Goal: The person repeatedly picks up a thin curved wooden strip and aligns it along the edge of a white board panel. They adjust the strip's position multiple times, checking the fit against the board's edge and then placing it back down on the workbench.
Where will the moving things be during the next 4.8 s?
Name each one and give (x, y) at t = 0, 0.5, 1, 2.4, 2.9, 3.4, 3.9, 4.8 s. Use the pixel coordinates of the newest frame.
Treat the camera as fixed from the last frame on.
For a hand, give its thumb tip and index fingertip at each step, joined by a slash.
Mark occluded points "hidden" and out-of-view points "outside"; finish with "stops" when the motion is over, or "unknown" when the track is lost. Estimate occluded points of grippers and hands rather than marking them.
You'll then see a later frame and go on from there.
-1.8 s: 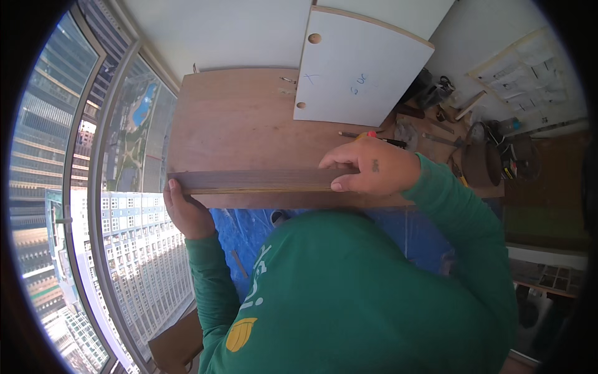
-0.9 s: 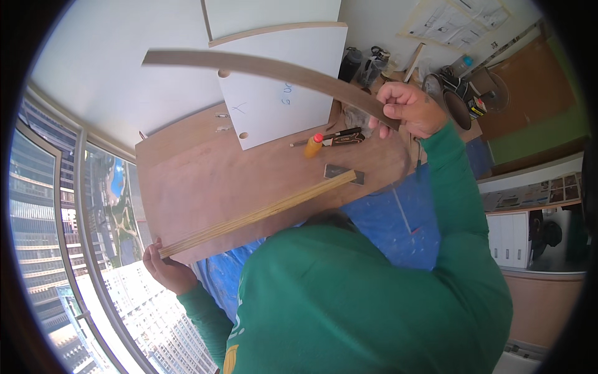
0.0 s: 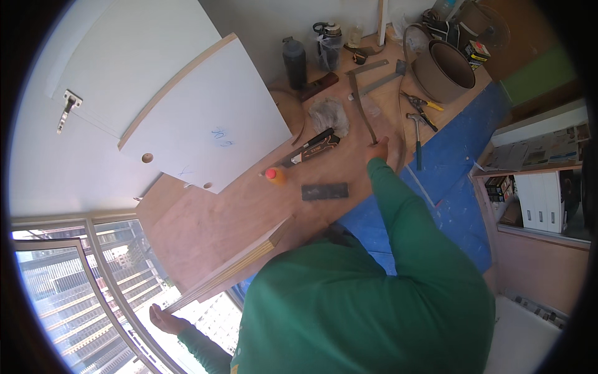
white and wood-grain cabinet door panel: (234, 266) (237, 271) (238, 273) (220, 253) (221, 258) (223, 263) (228, 268) (237, 271)
long curved brown veneer strip: (301, 110) (301, 110) (296, 101) (265, 90) (150, 124) (185, 179) (206, 172) (238, 154)
left hand: (152, 306)/(150, 306) (155, 312)/(151, 312) (160, 314)/(155, 313) (159, 292)/(158, 293) (161, 294)/(158, 294) (162, 298)/(162, 299) (167, 310)/(161, 305) (169, 316)/(162, 310)
right hand: (372, 144)/(378, 140) (348, 141)/(351, 135) (298, 121)/(303, 121) (247, 148)/(217, 148) (194, 199)/(154, 178) (194, 226)/(167, 182) (216, 220)/(180, 187) (218, 164)/(200, 153)

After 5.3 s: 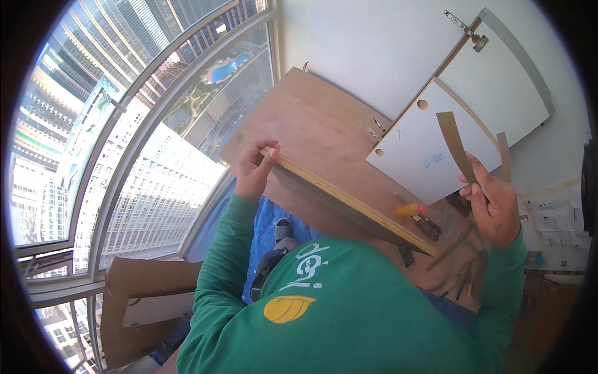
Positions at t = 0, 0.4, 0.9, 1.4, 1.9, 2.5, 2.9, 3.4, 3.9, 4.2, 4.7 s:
white and wood-grain cabinet door panel: (350, 204) (333, 199) (312, 194) (302, 193) (308, 194) (302, 191) (301, 187) (305, 185) (305, 184) (308, 184) (314, 184)
long curved brown veneer strip: (478, 185) (403, 184) (351, 201) (347, 204) (362, 208) (360, 209) (354, 200) (354, 191) (356, 190) (361, 189) (381, 228)
left hand: (275, 151)/(275, 143) (283, 165)/(287, 148) (284, 169)/(285, 150) (278, 168)/(277, 152) (277, 164)/(275, 143) (275, 164)/(272, 148) (277, 161)/(275, 146) (280, 160)/(277, 144) (281, 159)/(278, 144) (280, 158)/(278, 143) (280, 166)/(279, 139)
right hand: (481, 187)/(467, 153) (366, 169)/(345, 134) (311, 180)/(300, 157) (305, 183)/(299, 159) (307, 185)/(302, 161) (307, 184)/(303, 162) (310, 177)/(301, 157) (312, 173)/(305, 153) (314, 173)/(307, 152) (317, 170)/(312, 147) (329, 197)/(336, 165)

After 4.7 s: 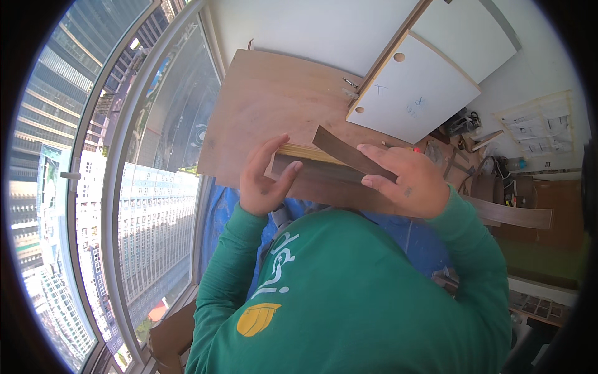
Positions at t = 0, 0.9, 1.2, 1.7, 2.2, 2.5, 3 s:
white and wood-grain cabinet door panel: (341, 170) (363, 182) (354, 182) (336, 170) (346, 164) stops
long curved brown veneer strip: (430, 194) (412, 211) (392, 200) (388, 189) stops
left hand: (295, 164)/(285, 136) (282, 177)/(275, 154) (277, 183)/(273, 157) (281, 181)/(271, 157) (275, 177)/(273, 157) (270, 170)/(272, 160) (269, 168)/(271, 160)
right hand: (370, 181)/(364, 147) (345, 211)/(337, 179) (333, 205)/(323, 175) (330, 196)/(319, 166) (332, 193)/(320, 166) (336, 197)/(323, 166) (342, 199)/(328, 166)

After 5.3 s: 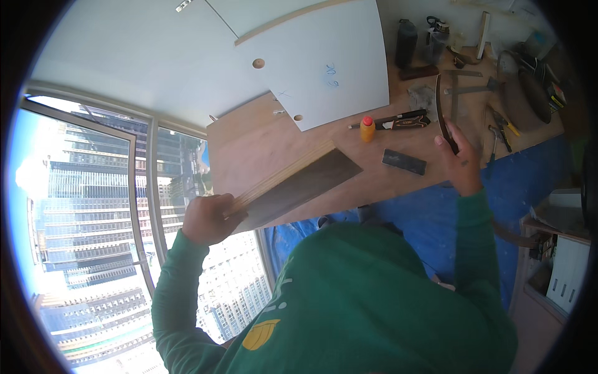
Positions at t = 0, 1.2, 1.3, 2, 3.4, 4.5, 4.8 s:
white and wood-grain cabinet door panel: (294, 187) (223, 214) (222, 214) (233, 180) (290, 189) (297, 190) (297, 190)
long curved brown veneer strip: (462, 168) (371, 193) (371, 190) (349, 190) (370, 234) (378, 252) (362, 248)
left hand: (243, 215)/(227, 213) (156, 192)/(150, 182) (153, 190)/(149, 181) (145, 149)/(151, 158) (287, 140)/(260, 146) (268, 248)/(269, 254) (283, 260)/(284, 266)
right hand: (438, 137)/(444, 117) (330, 204)/(324, 194) (328, 206)/(322, 194) (330, 211)/(330, 202) (353, 225)/(356, 227) (369, 254)/(368, 260) (351, 253)/(352, 259)

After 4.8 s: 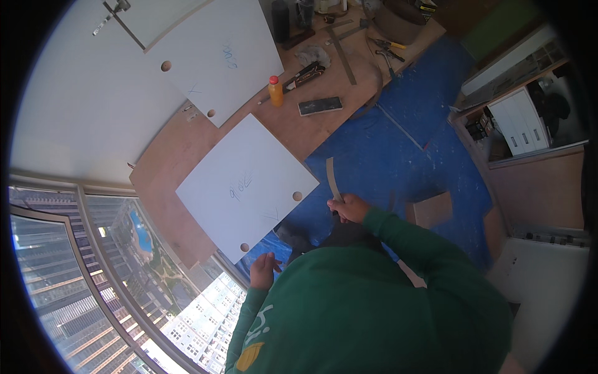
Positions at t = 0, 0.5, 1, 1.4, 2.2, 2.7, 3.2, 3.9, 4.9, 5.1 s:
long curved brown veneer strip: (336, 192) (387, 180) (404, 192) (398, 201) (410, 208) (409, 207) (395, 219) (348, 236) (363, 230) (347, 240)
left hand: (271, 253)/(275, 261) (350, 265)/(359, 259) (402, 258)/(401, 252) (390, 249)/(393, 249) (400, 233)/(402, 223) (402, 227)/(400, 225) (397, 233)/(390, 217) (304, 270)/(297, 258) (315, 264)/(299, 259) (293, 277)/(277, 275)
right hand: (329, 201)/(334, 210) (383, 198)/(380, 195) (399, 209)/(398, 210) (401, 219)/(395, 220) (411, 225)/(407, 220) (410, 225)/(406, 218) (400, 239)/(392, 231) (402, 211)/(401, 197) (417, 193)/(419, 186) (409, 196)/(403, 185)

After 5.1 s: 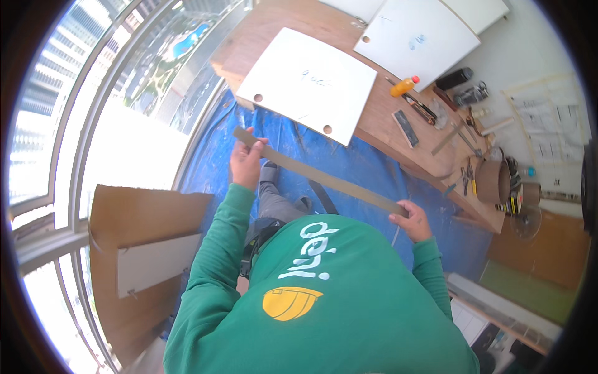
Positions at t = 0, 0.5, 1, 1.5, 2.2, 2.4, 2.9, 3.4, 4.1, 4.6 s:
long curved brown veneer strip: (322, 178) (336, 165) (327, 190) (337, 175) (326, 215) (330, 218) (328, 190) (335, 159) (327, 165) (324, 168)
left hand: (258, 143)/(251, 130) (257, 104)/(255, 99) (257, 99)/(262, 105) (252, 104)/(253, 100) (270, 127)/(285, 109) (272, 132)/(291, 121) (262, 91)/(258, 81) (241, 82)/(240, 81) (231, 87)/(239, 83) (237, 89)/(243, 87)
right hand: (389, 218)/(393, 210) (398, 210)/(390, 213) (393, 240)/(384, 231) (403, 226)/(395, 211) (428, 229)/(408, 237) (429, 228)/(410, 239) (419, 214)/(405, 211) (389, 216)/(383, 205) (380, 221)/(374, 211) (374, 226)/(368, 216)

